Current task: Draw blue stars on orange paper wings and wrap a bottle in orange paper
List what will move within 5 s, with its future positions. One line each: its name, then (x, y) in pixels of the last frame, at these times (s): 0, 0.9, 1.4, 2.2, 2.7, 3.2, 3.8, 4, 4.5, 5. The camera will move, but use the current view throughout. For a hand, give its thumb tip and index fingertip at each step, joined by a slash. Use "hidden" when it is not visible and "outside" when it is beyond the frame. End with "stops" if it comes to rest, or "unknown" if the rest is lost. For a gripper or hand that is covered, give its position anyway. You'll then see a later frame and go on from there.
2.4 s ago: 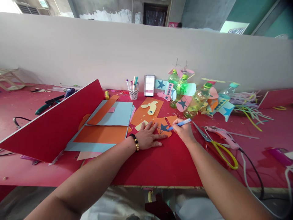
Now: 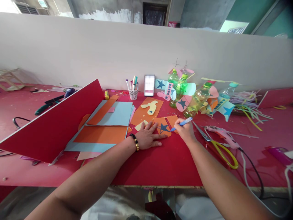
blue marker pen: (181, 124) (177, 125) stops
right hand: (175, 125)/(177, 128) (170, 125)/(171, 128) stops

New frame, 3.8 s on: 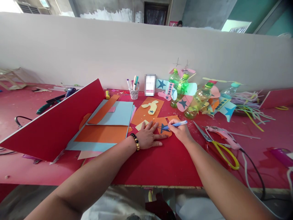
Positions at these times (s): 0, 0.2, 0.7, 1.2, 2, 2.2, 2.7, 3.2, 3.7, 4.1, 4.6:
blue marker pen: (175, 125) (175, 125) (176, 126) (176, 126) (177, 125) (177, 125) (177, 125) (176, 125) (176, 125) (175, 125) (184, 122)
right hand: (169, 125)/(170, 128) (169, 125)/(170, 128) (169, 127)/(170, 130) (169, 126)/(170, 129) (170, 126)/(171, 129) (170, 126)/(171, 129) (170, 125)/(171, 128) (169, 126)/(170, 128) (169, 125)/(170, 128) (169, 124)/(170, 127) (177, 117)/(175, 117)

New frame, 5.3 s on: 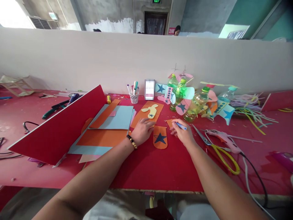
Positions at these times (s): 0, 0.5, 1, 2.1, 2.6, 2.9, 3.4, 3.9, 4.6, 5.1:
blue marker pen: (180, 126) (182, 126) (180, 124) (174, 128) stops
orange paper wing with blue star: (160, 137) (163, 130) stops
left hand: (153, 128)/(157, 126) (152, 131)/(155, 133) (154, 135)/(154, 138) stops
right hand: (172, 122)/(172, 124) (173, 122)/(173, 122) (174, 124)/(171, 125) (167, 130)/(167, 132) stops

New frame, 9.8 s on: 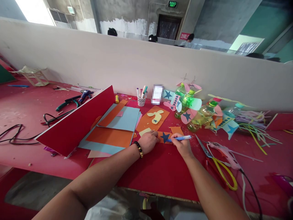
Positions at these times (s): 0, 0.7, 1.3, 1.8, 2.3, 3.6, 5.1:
blue marker pen: (179, 139) (179, 138) (178, 137) (178, 137) (179, 136) (188, 136) (189, 134)
orange paper wing with blue star: (165, 137) (165, 137) (165, 137) (165, 137) (165, 137) (159, 145) (150, 132)
left hand: (156, 141)/(158, 144) (156, 141)/(159, 144) (156, 141)/(158, 144) (156, 141)/(158, 144) (156, 141)/(158, 144) (150, 136)/(152, 132) (146, 120)/(145, 120)
right hand: (172, 138)/(172, 141) (172, 137)/(172, 140) (171, 137)/(171, 140) (171, 137)/(171, 140) (172, 134)/(172, 136) (181, 130)/(179, 127) (182, 131)/(183, 127)

